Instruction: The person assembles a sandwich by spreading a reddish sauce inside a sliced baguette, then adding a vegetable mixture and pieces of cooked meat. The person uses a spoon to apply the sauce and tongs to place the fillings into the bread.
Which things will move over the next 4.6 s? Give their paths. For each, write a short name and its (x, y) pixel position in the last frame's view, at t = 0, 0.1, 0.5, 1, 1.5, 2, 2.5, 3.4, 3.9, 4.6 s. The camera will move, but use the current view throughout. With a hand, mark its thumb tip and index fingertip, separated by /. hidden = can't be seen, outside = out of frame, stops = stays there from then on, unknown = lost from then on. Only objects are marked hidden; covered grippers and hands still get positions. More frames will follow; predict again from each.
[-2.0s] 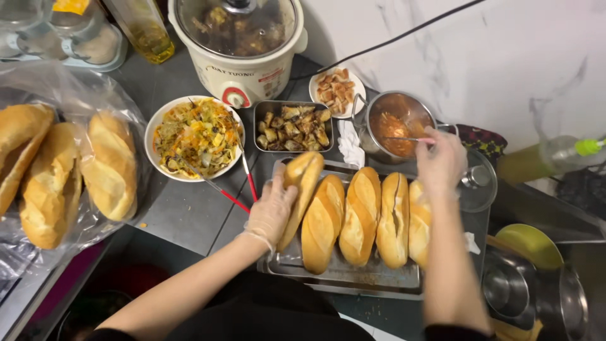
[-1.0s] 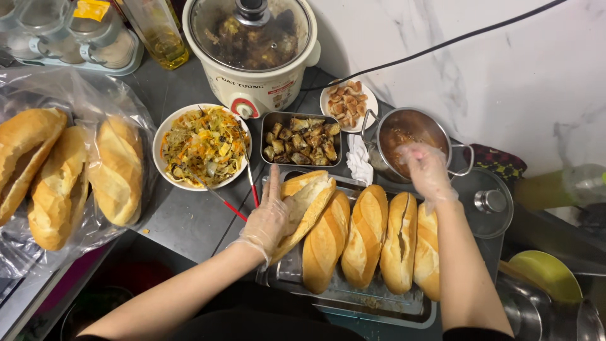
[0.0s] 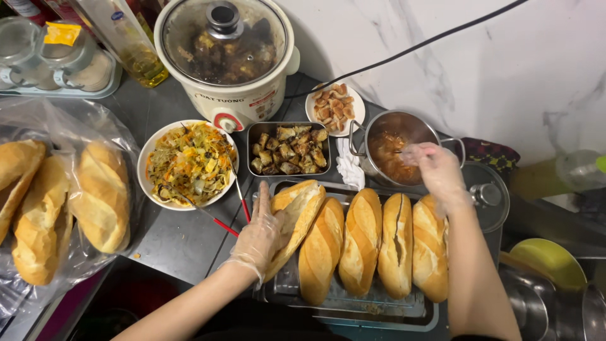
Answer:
sliced baguette: (294, 221) (293, 220) (293, 220) (293, 220) (294, 216) (313, 190) (329, 184) (325, 204) (323, 195) (333, 196)
metal spoon with pink handle: (413, 154) (407, 164) (424, 163) (425, 155) (418, 170) (424, 168) (372, 194) (361, 213) (340, 244) (385, 204)
left hand: (287, 236)/(283, 216) (287, 237)/(283, 216) (286, 235)/(284, 214) (288, 235)/(284, 215) (291, 228)/(281, 216) (313, 202)/(307, 188) (312, 189)/(312, 187) (313, 242)/(314, 204) (321, 232)/(315, 195) (311, 209)/(317, 194)
right hand: (404, 150)/(401, 148) (413, 166)/(403, 174) (423, 156)/(414, 169) (430, 150)/(424, 156) (418, 165)/(403, 159) (446, 174)/(435, 168) (396, 193)/(387, 189) (374, 213)/(369, 212) (344, 230)/(332, 236) (398, 196)/(385, 202)

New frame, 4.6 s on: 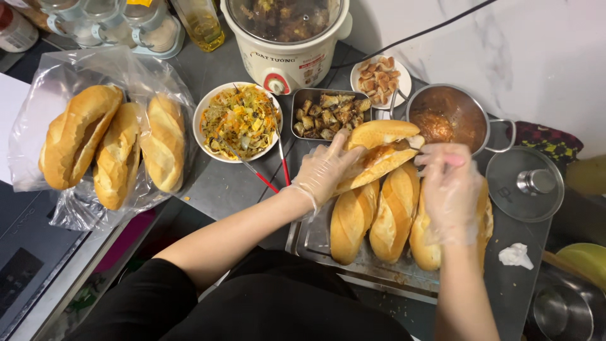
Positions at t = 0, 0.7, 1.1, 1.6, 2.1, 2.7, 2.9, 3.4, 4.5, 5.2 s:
sliced baguette: (372, 156) (378, 146) (368, 143) (357, 142) (356, 142) (345, 132) (343, 131) (342, 155) (355, 149) (367, 141)
metal spoon with pink handle: (428, 153) (372, 185) (380, 181) (365, 183) (400, 177) (370, 179) (374, 191) (474, 134) (465, 130) (479, 131)
left hand: (349, 167)/(356, 153) (351, 178)/(357, 144) (359, 170)/(361, 129) (364, 144)/(348, 122) (349, 149)/(341, 120) (338, 131)/(319, 103) (331, 131)/(316, 105) (339, 147)/(324, 122) (362, 141)/(337, 112) (367, 136)/(346, 105)
right hand: (442, 150)/(427, 157) (376, 178)/(367, 189) (383, 181)/(379, 189) (364, 188)/(359, 192) (419, 176)/(411, 175) (372, 173)/(367, 180) (380, 190)/(365, 201) (496, 140)/(476, 135) (485, 135)/(474, 127) (498, 136)/(492, 131)

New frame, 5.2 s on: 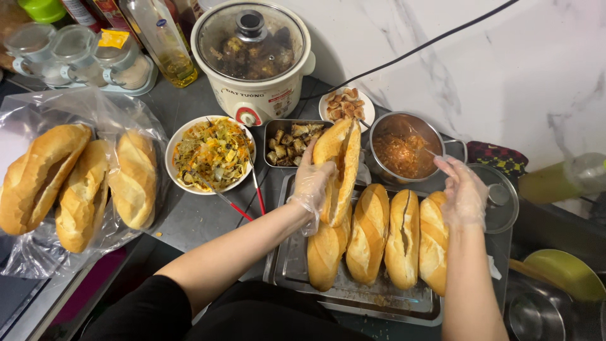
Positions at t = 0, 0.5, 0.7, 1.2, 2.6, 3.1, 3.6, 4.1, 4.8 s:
sliced baguette: (337, 170) (341, 170) (344, 173) (348, 166) (345, 171) (351, 188) (344, 180) (344, 179) (325, 172)
metal spoon with pink handle: (437, 156) (380, 168) (367, 182) (367, 175) (384, 180) (419, 176) (373, 197) (380, 195) (421, 150)
left hand: (336, 167)/(316, 138) (340, 169)/(316, 136) (343, 176)/(322, 142) (343, 178)/(343, 155) (344, 169)/(333, 127) (354, 187)/(344, 143) (338, 159)/(325, 142) (332, 155)/(324, 137) (335, 146)/(319, 131)
right hand: (454, 161)/(448, 156) (403, 169)/(394, 165) (363, 183)/(356, 183) (363, 181)/(358, 176) (394, 168)/(377, 186) (440, 154)/(412, 160) (380, 192)/(369, 205) (397, 186)/(382, 192) (423, 148)/(420, 145)

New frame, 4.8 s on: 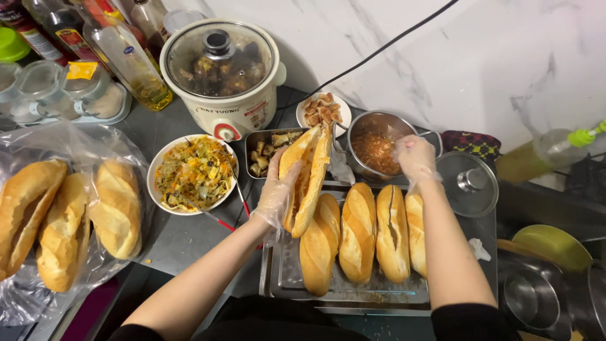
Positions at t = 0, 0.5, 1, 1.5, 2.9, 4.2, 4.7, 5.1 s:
sliced baguette: (305, 178) (308, 178) (313, 183) (311, 183) (339, 192) (330, 201) (327, 182) (324, 177)
metal spoon with pink handle: (398, 145) (391, 142) (392, 139) (379, 144) (369, 168) (387, 132) (364, 159) (361, 165)
left hand: (310, 152)/(294, 140) (306, 152)/(294, 141) (309, 159)/(296, 148) (308, 161)/(294, 152) (339, 176)/(326, 157) (336, 198)/(327, 150) (318, 169)/(318, 151) (316, 161)/(307, 136)
right hand: (399, 143)/(396, 141) (393, 141)/(389, 135) (396, 137)/(397, 138) (380, 141)/(374, 141) (381, 158)/(373, 163) (417, 108)/(379, 128) (375, 154)/(366, 164) (364, 150)/(360, 164)

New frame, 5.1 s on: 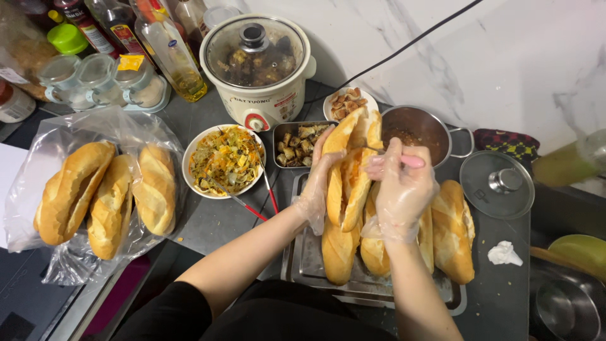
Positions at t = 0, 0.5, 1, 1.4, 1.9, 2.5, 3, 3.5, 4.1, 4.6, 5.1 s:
sliced baguette: (351, 168) (345, 161) (347, 166) (353, 173) (346, 161) (356, 171) (360, 176) (330, 165) (328, 166) (334, 165) (339, 165)
metal spoon with pink handle: (390, 154) (370, 162) (358, 200) (369, 198) (394, 193) (403, 196) (385, 208) (432, 145) (429, 141) (452, 143) (383, 183)
left hand: (345, 150)/(335, 127) (342, 143)/(331, 118) (347, 150)/(336, 118) (351, 157)/(344, 125) (332, 150)/(318, 121) (353, 163)/(339, 137) (350, 163)/(338, 141) (334, 148)/(313, 131) (333, 148)/(312, 133) (338, 149)/(318, 133) (344, 155)/(322, 135)
right hand: (394, 140)/(389, 154) (365, 162)/(366, 165) (355, 202)/(343, 196) (366, 200)/(359, 193) (400, 192)/(388, 194) (412, 193)/(411, 197) (385, 203)/(374, 206) (425, 136)/(426, 143) (431, 137)/(426, 139) (460, 139)/(457, 139) (388, 174)/(374, 180)

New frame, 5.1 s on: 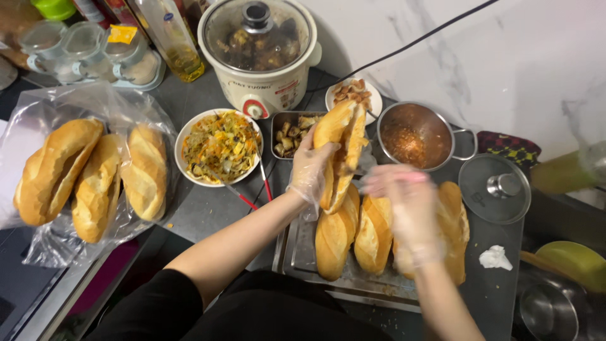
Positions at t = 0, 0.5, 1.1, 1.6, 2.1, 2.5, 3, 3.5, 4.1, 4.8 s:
sliced baguette: (339, 154) (354, 131) (359, 132) (362, 146) (368, 170) (367, 171) (357, 174) (321, 186) (266, 187) (283, 193)
metal spoon with pink handle: (384, 176) (361, 184) (345, 196) (379, 184) (450, 147) (429, 157) (429, 164) (460, 161) (408, 170) (408, 170)
left hand: (345, 145)/(324, 122) (335, 135)/(327, 99) (332, 138)/(326, 108) (343, 140)/(336, 103) (356, 162)/(355, 124) (357, 162)/(355, 122) (346, 160)/(341, 128) (315, 165)/(302, 139) (252, 185)/(238, 159) (278, 182)/(255, 165)
right hand: (390, 168)/(375, 173) (360, 193)/(355, 188) (346, 197)/(344, 198) (390, 169)/(375, 181) (458, 134)/(441, 142) (438, 140)/(424, 151) (440, 156)/(426, 159) (463, 159)/(457, 154) (284, 197)/(306, 159) (291, 206)/(294, 165)

